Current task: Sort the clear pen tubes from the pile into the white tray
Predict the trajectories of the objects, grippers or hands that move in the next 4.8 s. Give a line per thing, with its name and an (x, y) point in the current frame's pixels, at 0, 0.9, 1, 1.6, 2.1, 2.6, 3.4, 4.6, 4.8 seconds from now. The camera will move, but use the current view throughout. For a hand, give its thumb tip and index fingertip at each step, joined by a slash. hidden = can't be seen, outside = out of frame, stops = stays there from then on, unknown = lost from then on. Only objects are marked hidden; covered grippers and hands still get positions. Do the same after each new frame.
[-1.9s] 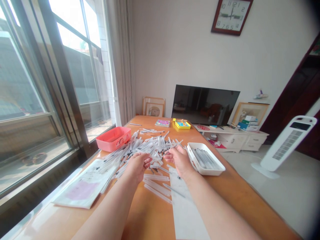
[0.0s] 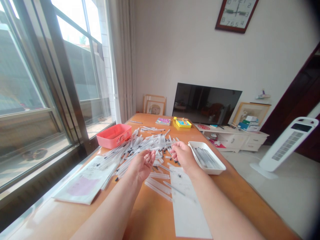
right hand: (174, 147)/(172, 147) (173, 161)/(172, 163) (173, 161)/(173, 163) (164, 151)/(165, 150) (164, 151)/(165, 151) (163, 151)/(165, 151) (163, 150)/(165, 151) (165, 146)/(166, 154) (167, 144)/(166, 153)

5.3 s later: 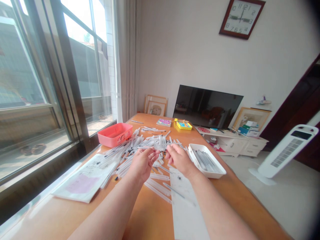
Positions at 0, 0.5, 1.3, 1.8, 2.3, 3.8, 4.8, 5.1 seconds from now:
clear pen: (156, 151) (156, 151) (156, 151) (154, 150) (155, 151) (149, 149) (153, 151) (156, 151)
left hand: (155, 149)/(149, 149) (155, 149)/(150, 149) (155, 148)/(153, 150) (157, 151)/(158, 149) (158, 150)/(158, 150) (155, 146)/(154, 148) (151, 145)/(148, 149) (152, 146)/(150, 150)
right hand: (168, 147)/(167, 154) (167, 147)/(167, 155) (166, 150)/(166, 158) (182, 157)/(180, 158) unknown

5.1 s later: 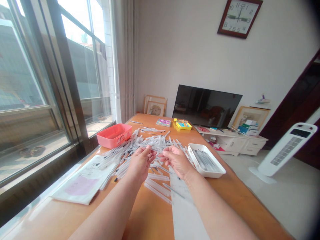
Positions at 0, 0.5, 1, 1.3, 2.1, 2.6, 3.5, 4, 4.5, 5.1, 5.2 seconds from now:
clear pen: (155, 151) (157, 152) (158, 153) (158, 153) (162, 153) (201, 151) hidden hidden hidden hidden hidden
left hand: (152, 146)/(150, 150) (153, 146)/(152, 150) (155, 148)/(152, 152) (156, 147)/(153, 151) (160, 150)/(159, 154) (157, 149)/(155, 151) (149, 146)/(147, 148) (145, 145)/(143, 146) (138, 143)/(137, 144) (139, 146)/(138, 145) (140, 147)/(138, 146)
right hand: (164, 152)/(165, 152) (163, 150)/(164, 151) (164, 149)/(165, 151) (164, 149)/(165, 151) (166, 156)/(166, 157) (206, 155)/(206, 156) (179, 156)/(178, 157) (178, 162)/(175, 161) (176, 166)/(174, 165) stops

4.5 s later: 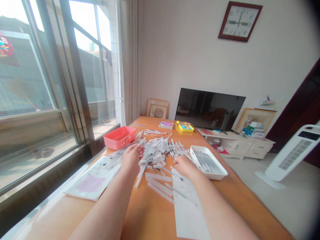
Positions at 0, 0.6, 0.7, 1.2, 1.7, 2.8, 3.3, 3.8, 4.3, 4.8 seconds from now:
left hand: (142, 144)/(141, 146) (143, 147)/(142, 146) (144, 148)/(142, 147) (142, 147)/(141, 146) (147, 149)/(146, 148) (159, 151)/(158, 156) (156, 150)/(155, 154) unknown
right hand: (179, 167)/(176, 167) (178, 167)/(176, 167) (178, 166)/(175, 165) (164, 178)/(163, 176) unknown

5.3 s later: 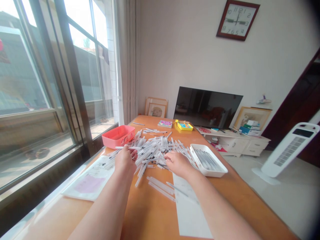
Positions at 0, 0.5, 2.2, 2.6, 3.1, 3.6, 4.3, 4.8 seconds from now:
clear pen tube: (127, 148) (129, 151) (126, 148) (125, 147) (127, 148) (127, 147) (132, 147) (137, 148)
left hand: (129, 145)/(130, 147) (131, 149)/(133, 150) (126, 146)/(129, 146) (124, 146)/(128, 146) (126, 145)/(130, 145) (126, 145)/(130, 144) (133, 144)/(136, 145) (138, 145)/(140, 147)
right hand: (169, 161)/(165, 162) (149, 160)/(146, 155) unknown

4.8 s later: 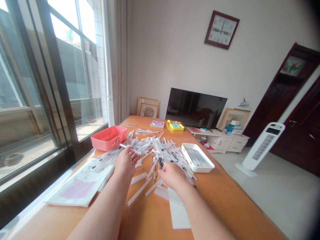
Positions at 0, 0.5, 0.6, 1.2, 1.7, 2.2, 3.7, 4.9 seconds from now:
clear pen tube: (130, 149) (131, 149) (131, 149) (134, 148) (149, 155) (153, 163) (151, 166) (147, 162)
thin pen refill: hidden hidden (163, 166) (166, 152) (172, 149) (174, 152) (160, 158) hidden
right hand: (163, 171)/(164, 173) (164, 170)/(164, 172) (166, 170)/(166, 172) (172, 156)/(169, 154) (184, 148)/(183, 146) (187, 147)/(186, 145) (169, 157)/(166, 154) (165, 165)/(164, 168)

